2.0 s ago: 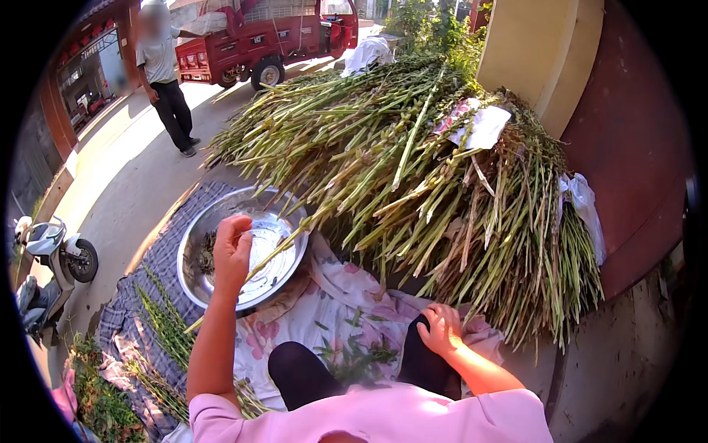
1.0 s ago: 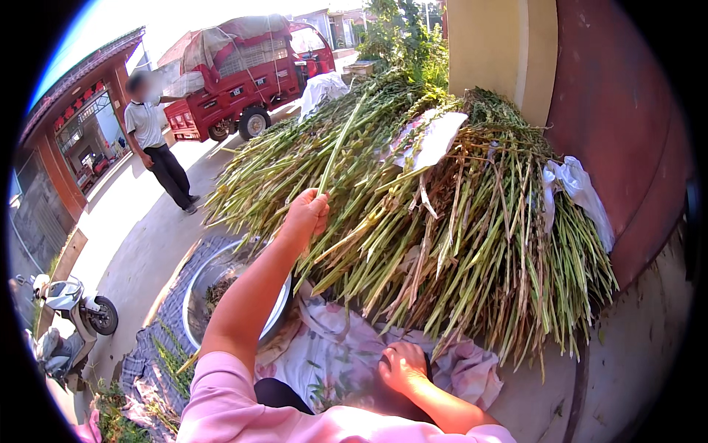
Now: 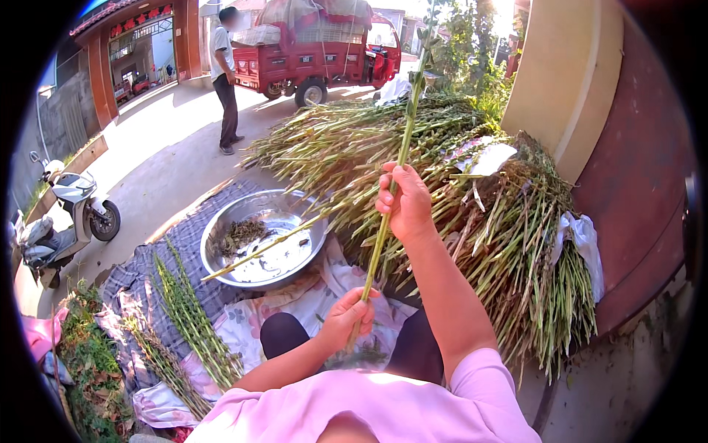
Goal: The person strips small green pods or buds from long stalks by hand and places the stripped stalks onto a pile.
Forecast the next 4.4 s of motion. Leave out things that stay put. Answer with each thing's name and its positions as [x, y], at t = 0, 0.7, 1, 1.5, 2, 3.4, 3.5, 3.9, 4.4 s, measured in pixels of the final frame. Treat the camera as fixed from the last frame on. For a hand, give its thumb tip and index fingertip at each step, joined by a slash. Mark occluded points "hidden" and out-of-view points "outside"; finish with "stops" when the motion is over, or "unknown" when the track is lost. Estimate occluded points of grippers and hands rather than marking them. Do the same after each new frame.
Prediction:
long green sesame stalk with pods: [408, 133] [424, 212] [393, 237] [355, 251] [348, 288] [366, 287] [366, 285] [380, 283] [382, 284]
left hand: [363, 305]/[376, 297] [388, 210]/[392, 208] [383, 236]/[386, 238] [353, 302]/[353, 302] [319, 265]/[322, 269] [302, 259]/[300, 260] [316, 275]/[314, 276] [336, 272]/[343, 257] [321, 253]/[328, 247]
right hand: [400, 169]/[388, 167] [456, 319]/[455, 316] [451, 342]/[451, 336] [453, 346]/[453, 339] [471, 360]/[470, 351] [421, 352]/[419, 342] [425, 349]/[424, 340] [453, 344]/[450, 336] [458, 346]/[455, 336]

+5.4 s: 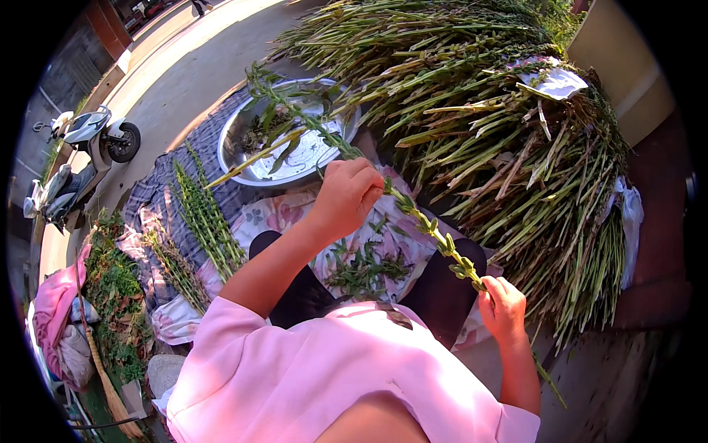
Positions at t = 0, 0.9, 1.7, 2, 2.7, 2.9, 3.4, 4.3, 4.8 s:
long green sesame stalk with pods: [406, 206] [408, 212] [426, 200] [428, 203] [439, 214] [441, 219] [416, 215] [406, 203] [402, 211]
left hand: [376, 197]/[376, 190] [353, 139]/[356, 134] [358, 179]/[355, 168] [333, 126]/[345, 105] [342, 137]/[339, 129] [343, 139]/[337, 131] [360, 195]/[353, 192] [376, 241]/[383, 228] [327, 163]/[328, 163]
right hand: [485, 292]/[485, 282] [494, 294]/[495, 283] [500, 294]/[503, 283] [503, 300]/[506, 289] [510, 299]/[513, 288] [508, 301]/[510, 292] [486, 310]/[487, 300] [493, 316]/[493, 310] [496, 322]/[497, 315]

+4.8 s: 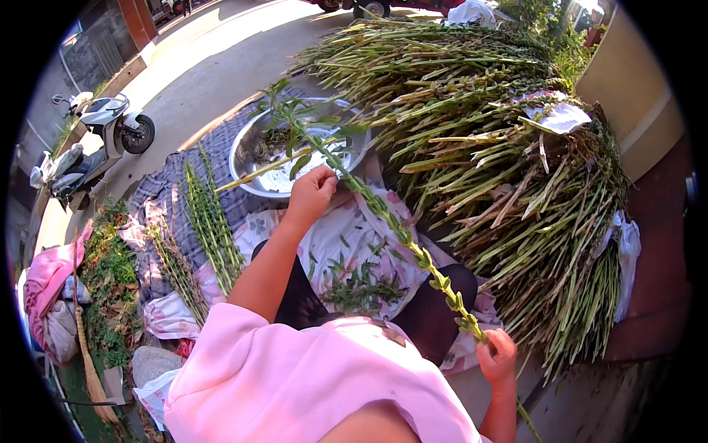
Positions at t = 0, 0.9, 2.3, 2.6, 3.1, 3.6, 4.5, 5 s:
long green sesame stalk with pods: [400, 233] [419, 246] [416, 218] [403, 210] [376, 221] [325, 228] [307, 196] [319, 202]
left hand: [335, 181]/[335, 181] [348, 160]/[335, 154] [332, 159]/[325, 144] [345, 164]/[349, 165] [308, 139]/[311, 142] [245, 155]/[249, 156] [242, 150]/[237, 148] [246, 154]/[247, 149]
right hand: [482, 346]/[485, 339] [496, 337]/[498, 328] [490, 342]/[494, 333] [485, 341]/[488, 336] [476, 338]/[477, 329] [419, 317]/[422, 300] [318, 205]/[312, 196] [325, 208]/[321, 192]

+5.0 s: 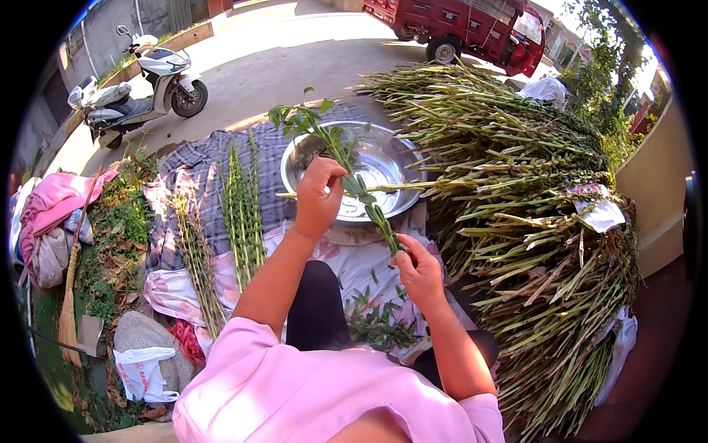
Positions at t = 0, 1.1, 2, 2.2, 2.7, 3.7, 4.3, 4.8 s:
long green sesame stalk with pods: [394, 246] [444, 242] [444, 242] [443, 241] [432, 235] [436, 239] stops
left hand: [339, 176]/[343, 172] [396, 278]/[406, 274] [395, 131]/[401, 125] [355, 115]/[355, 115] [360, 90]/[367, 84] [380, 136]/[391, 139] [413, 277]/[417, 275] [370, 98]/[377, 80]
right hand: [398, 254]/[397, 237] [446, 252]/[453, 231] [446, 260]/[452, 238] [448, 261]/[445, 239] [446, 268]/[431, 249] [452, 270]/[438, 253] [453, 264]/[448, 243] [446, 270]/[443, 248]

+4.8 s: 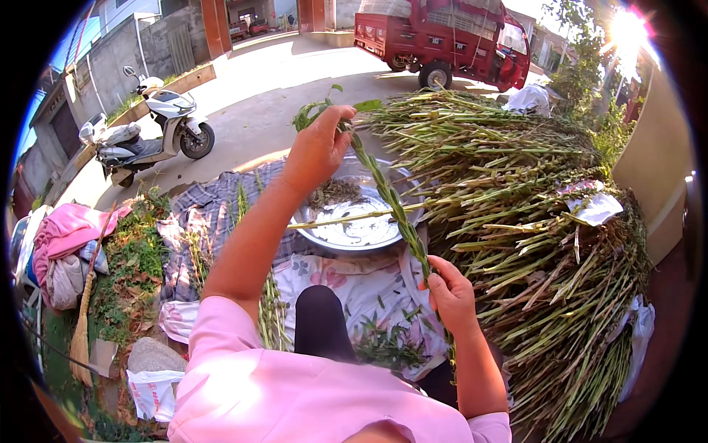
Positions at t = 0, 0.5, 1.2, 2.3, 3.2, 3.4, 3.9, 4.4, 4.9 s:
long green sesame stalk with pods: [418, 248] [423, 249] [420, 258] [552, 259] [481, 206] [473, 165] [289, 128] [238, 243] [249, 263]
left hand: [346, 134]/[348, 118] [341, 146]/[343, 138] [339, 154]/[340, 152] [483, 402]/[519, 361] [458, 139]/[466, 151] [423, 182]/[441, 191] [357, 291]/[364, 294] [253, 316]/[253, 318] [266, 331]/[265, 332]
right hand: [430, 278]/[426, 259] [434, 277]/[431, 258] [430, 277]/[426, 257] [532, 136]/[520, 133] [509, 311]/[505, 299] [498, 258]/[495, 253] [300, 108]/[302, 111] [408, 226]/[407, 225] [451, 298]/[452, 300]

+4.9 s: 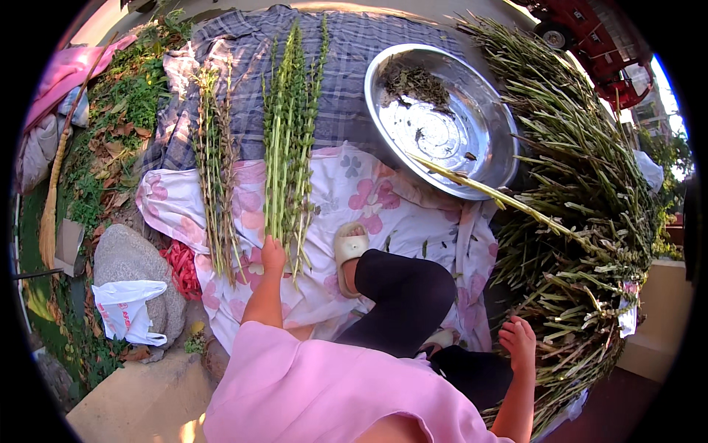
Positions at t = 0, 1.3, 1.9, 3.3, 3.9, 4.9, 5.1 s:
leafy green sesame stalk: hidden hidden [648, 241] hidden [612, 384] [595, 341] [585, 330]
left hand: [276, 239]/[273, 239] [625, 223]/[628, 224] [634, 204]/[635, 196] [552, 378]/[553, 377] [618, 356]/[620, 344] [582, 358]/[586, 347] [572, 355]/[574, 344]
right hand: [517, 322]/[512, 317] [501, 368]/[510, 363] [500, 367]/[508, 361] [636, 371]/[636, 359] [549, 422]/[546, 420] [530, 405]/[532, 388] [524, 391]/[524, 378]

